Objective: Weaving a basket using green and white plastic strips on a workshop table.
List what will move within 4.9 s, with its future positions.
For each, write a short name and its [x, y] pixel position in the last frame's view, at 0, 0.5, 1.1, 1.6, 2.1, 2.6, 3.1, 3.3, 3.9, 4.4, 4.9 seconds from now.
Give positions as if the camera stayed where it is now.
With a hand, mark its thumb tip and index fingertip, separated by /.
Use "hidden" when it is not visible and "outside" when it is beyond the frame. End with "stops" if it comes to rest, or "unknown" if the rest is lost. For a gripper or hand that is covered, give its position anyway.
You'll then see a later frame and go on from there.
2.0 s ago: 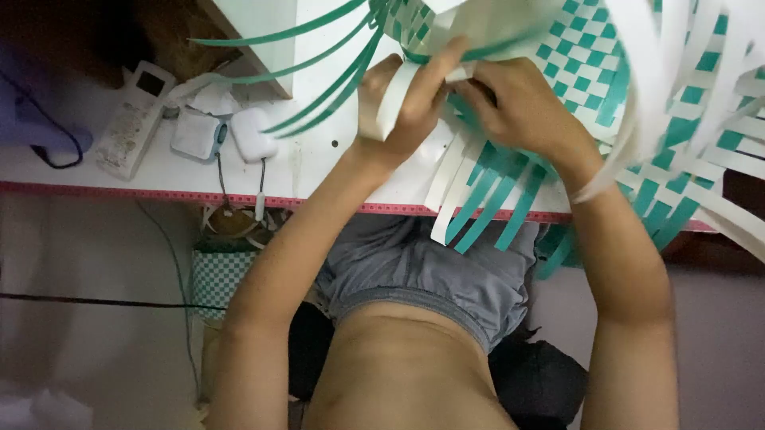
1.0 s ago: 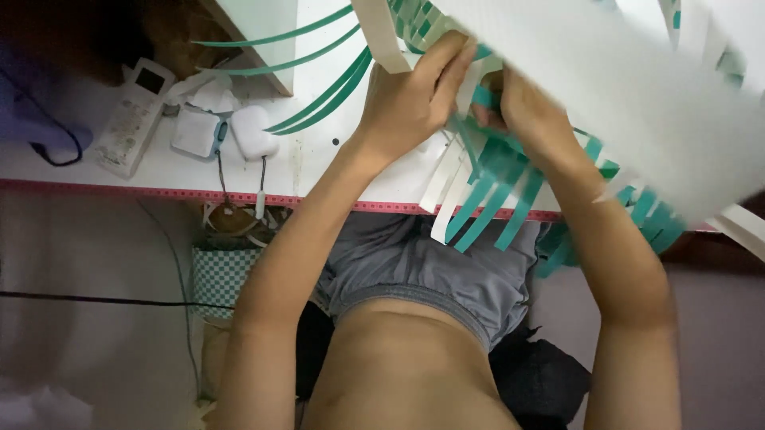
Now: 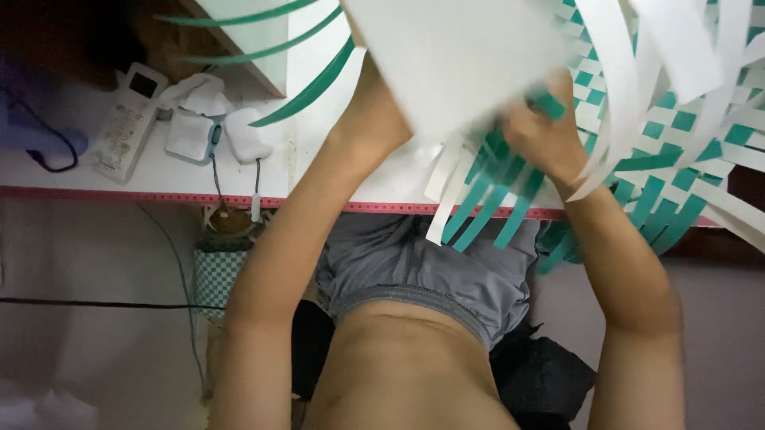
green and white woven basket: [580, 78] [566, 70] [559, 63] [554, 66] [556, 67] [563, 68] [570, 69] [572, 69] [571, 72] stops
left hand: [463, 62]/[455, 53] [467, 89]/[455, 79] [460, 76]/[454, 85] [422, 70]/[431, 93] [423, 79]/[429, 91] [420, 96]/[431, 96] [424, 88]/[437, 103] [424, 82]/[433, 98] [428, 64]/[454, 67] [426, 44]/[450, 44] [424, 51]/[449, 46]
right hand: [500, 66]/[495, 69] [499, 79]/[495, 81] [488, 124]/[515, 72] [497, 93]/[513, 118] [515, 104]/[527, 143] [512, 113]/[539, 151] [488, 101]/[505, 105] [482, 91]/[487, 106] [515, 103]/[509, 113] [477, 97]/[496, 97] [488, 101]/[513, 128]

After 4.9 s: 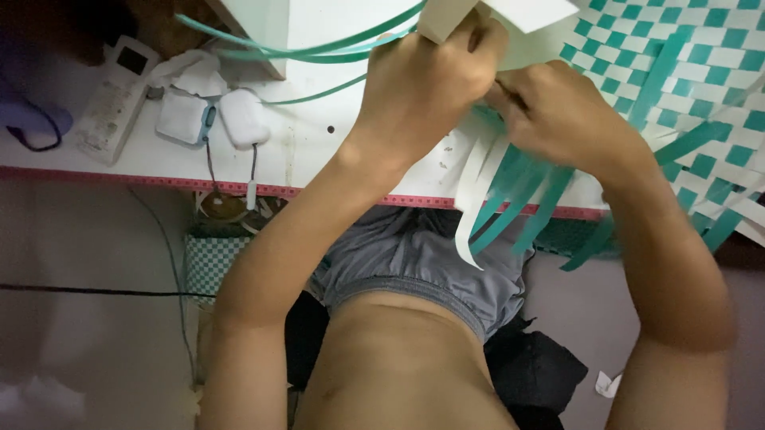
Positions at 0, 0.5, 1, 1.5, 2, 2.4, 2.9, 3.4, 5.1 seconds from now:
green and white woven basket: [592, 72] [596, 75] [578, 72] [596, 66] [610, 69] [608, 59] [597, 62] [608, 79] [600, 81]
left hand: [437, 37]/[465, 32] [427, 114]/[462, 126] [431, 66]/outside [417, 77]/[400, 79] [411, 183]/[434, 120] [432, 70]/[401, 40] [493, 107]/[412, 137] [443, 44]/[431, 67] [399, 14]/[424, 100]
right hand: [499, 93]/[524, 122] [473, 81]/[508, 118] [473, 85]/[498, 119] [479, 93]/[483, 107] [481, 90]/[500, 128] [469, 90]/[500, 123] [451, 62]/[457, 74] [472, 107]/[487, 95] [508, 119]/[521, 144]

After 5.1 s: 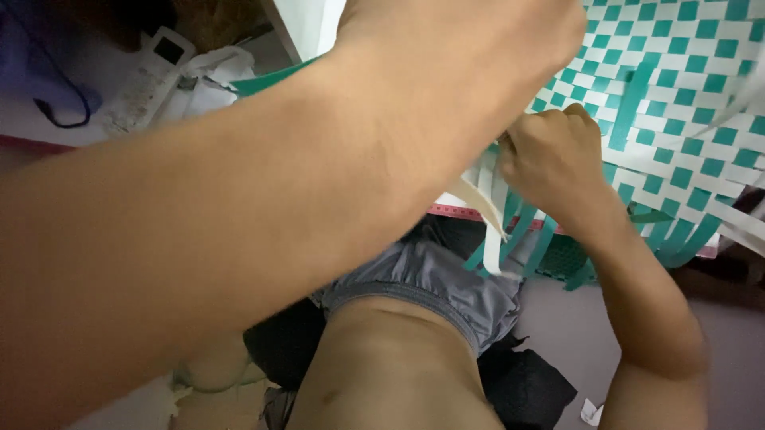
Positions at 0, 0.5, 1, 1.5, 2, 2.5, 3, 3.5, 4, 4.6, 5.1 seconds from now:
green and white woven basket: [616, 102] [616, 98] [608, 100] [593, 101] [574, 81] [578, 77] [571, 77] [565, 73] [562, 73] [547, 73] [538, 71]
left hand: [445, 23]/[461, 101] [454, 16]/[466, 104] [523, 58]/[467, 83] [480, 97]/[425, 116] [408, 86]/[407, 96] [468, 73]/[450, 89] [429, 92]/[442, 80] [439, 74]/[445, 83] [414, 68]/[438, 95] [404, 72]/[418, 95] [393, 63]/[429, 75]
right hand: [522, 134]/[533, 158] [531, 143]/[540, 154] [492, 126]/[513, 122] [505, 123]/[519, 110] [486, 114]/[504, 129] [533, 115]/[541, 141] [512, 115]/[545, 149] [505, 106]/[517, 128] [494, 107]/[526, 135] [480, 105]/[515, 134] [477, 106]/[520, 129]

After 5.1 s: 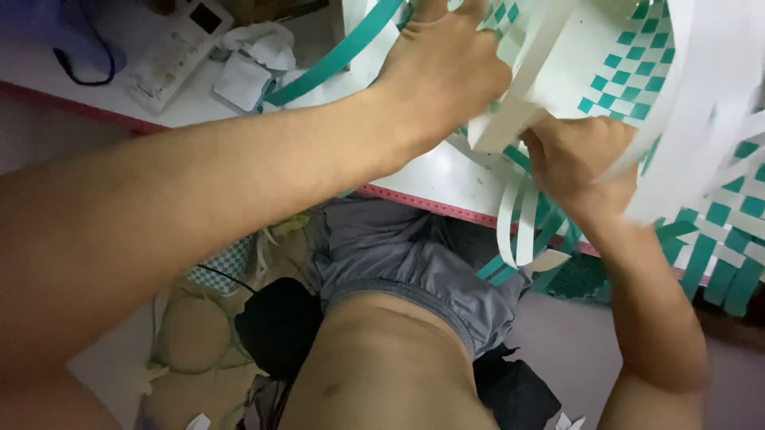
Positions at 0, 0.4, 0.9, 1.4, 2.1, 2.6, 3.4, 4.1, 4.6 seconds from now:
green and white woven basket: [586, 90] [583, 85] [580, 89] [580, 86] [579, 75] [579, 67] [589, 85] [593, 103] [597, 97]
left hand: [443, 63]/[476, 79] [436, 92]/[462, 99] [432, 81]/[463, 93] [438, 82]/[477, 84] [467, 89]/[499, 74] [481, 84]/[510, 78] [475, 95]/[539, 111] [414, 261]/[409, 219] [392, 157]/[405, 126]
right hand: [513, 116]/[553, 144] [509, 114]/[549, 147] [514, 123]/[545, 149] [514, 121]/[551, 160] [525, 101]/[544, 100] [524, 103]/[529, 69] [467, 101]/[482, 73] [471, 117]/[484, 136] [469, 115]/[469, 123]

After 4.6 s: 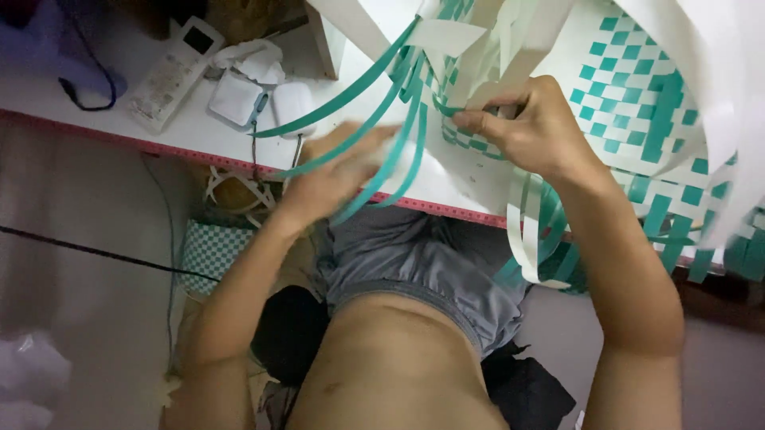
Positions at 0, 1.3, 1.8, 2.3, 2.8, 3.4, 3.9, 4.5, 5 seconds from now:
green and white woven basket: [580, 90] [590, 90] [598, 91] [605, 82] [602, 85] [596, 89] [595, 90] [604, 90] [604, 89]
left hand: [382, 161]/[392, 129] [450, 107]/[451, 123] [440, 126]/[438, 118] [451, 94]/[453, 74] [471, 89]/[460, 58] [468, 71]/[473, 67] [484, 100]/[489, 108] [480, 101]/[489, 107] [478, 98]/[485, 108]
right hand: [455, 115]/[456, 123] [466, 110]/[465, 115] [472, 113]/[471, 125] [459, 103]/[467, 117] [479, 101]/[475, 120] [494, 114]/[487, 109] [475, 105]/[488, 122] [495, 93]/[483, 107] [514, 70]/[540, 115]

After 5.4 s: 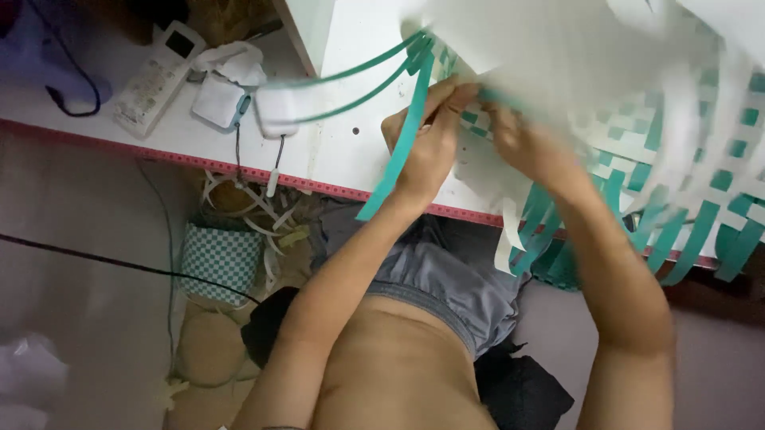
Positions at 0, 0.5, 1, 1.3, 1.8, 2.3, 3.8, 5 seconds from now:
green and white woven basket: [580, 90] [579, 92] [575, 89] [572, 89] [572, 90] [570, 92] [582, 102] [606, 92]
left hand: [459, 92]/[469, 80] [477, 104]/[483, 76] [467, 91]/[470, 75] [467, 90]/[473, 74] [462, 81]/[471, 67] [462, 66]/[476, 64] [475, 104]/[479, 106] [464, 121]/[455, 148]
right hand: [519, 97]/[516, 93] [497, 99]/[465, 92] [498, 93]/[523, 98] [501, 93]/[553, 52] [507, 92]/[531, 63] [519, 102]/[547, 86] [504, 102]/[504, 97] [528, 111]/[535, 129]

